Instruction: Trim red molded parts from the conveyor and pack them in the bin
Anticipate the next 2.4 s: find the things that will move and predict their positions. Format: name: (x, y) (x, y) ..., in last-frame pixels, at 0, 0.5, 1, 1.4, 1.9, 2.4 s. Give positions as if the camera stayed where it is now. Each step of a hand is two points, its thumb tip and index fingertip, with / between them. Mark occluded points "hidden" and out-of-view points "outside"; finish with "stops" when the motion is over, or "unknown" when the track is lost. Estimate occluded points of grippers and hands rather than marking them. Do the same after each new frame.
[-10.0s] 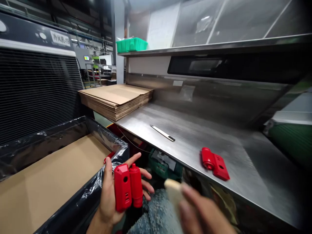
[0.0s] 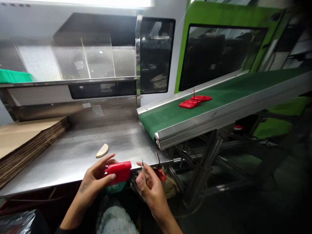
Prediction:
red molded plastic housing: (118, 172) (94, 206) (74, 224) (76, 232) outside outside
metal trimming knife: (144, 173) (110, 227) outside outside outside outside
left hand: (115, 172)/(113, 154) (90, 190)/(92, 180) (76, 196)/(91, 184) (82, 200)/(94, 192) (74, 210)/(87, 201) (79, 210)/(91, 198)
right hand: (139, 177)/(139, 163) (94, 229)/(99, 207) outside outside outside outside

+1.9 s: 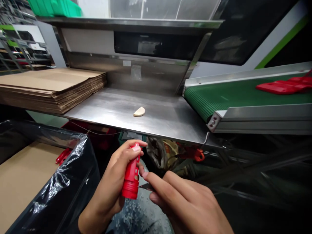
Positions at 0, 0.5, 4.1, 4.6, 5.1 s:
red molded plastic housing: (132, 172) (137, 176) (135, 165) (136, 158) (122, 154)
metal trimming knife: (148, 187) (151, 193) hidden hidden hidden
left hand: (139, 146)/(146, 144) (144, 147)/(148, 143) (129, 172)/(131, 137) (149, 173)/(135, 136) (108, 137)/(126, 133)
right hand: (154, 194)/(144, 175) (148, 214)/(146, 174) unknown

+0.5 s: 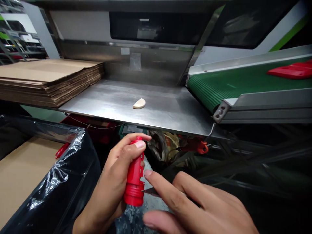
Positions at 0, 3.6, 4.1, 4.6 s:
red molded plastic housing: (136, 172) (132, 160) (135, 153) (119, 148)
left hand: (143, 140)/(148, 135) (126, 169)/(129, 129) (149, 170)/(133, 128) (103, 130)/(124, 125)

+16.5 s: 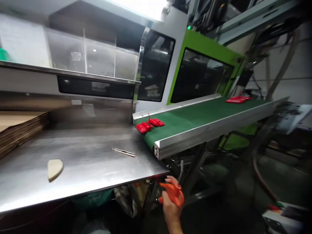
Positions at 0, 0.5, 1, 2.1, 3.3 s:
orange air blow gun: (173, 192) (154, 189) hidden hidden hidden
red molded plastic housing: (143, 128) (143, 128) (139, 129) (81, 191) (70, 206)
red molded plastic housing: (156, 123) (156, 123) (155, 121) (123, 181) (109, 169)
red plastic sprue: (149, 121) (149, 121) hidden (104, 185) (92, 195)

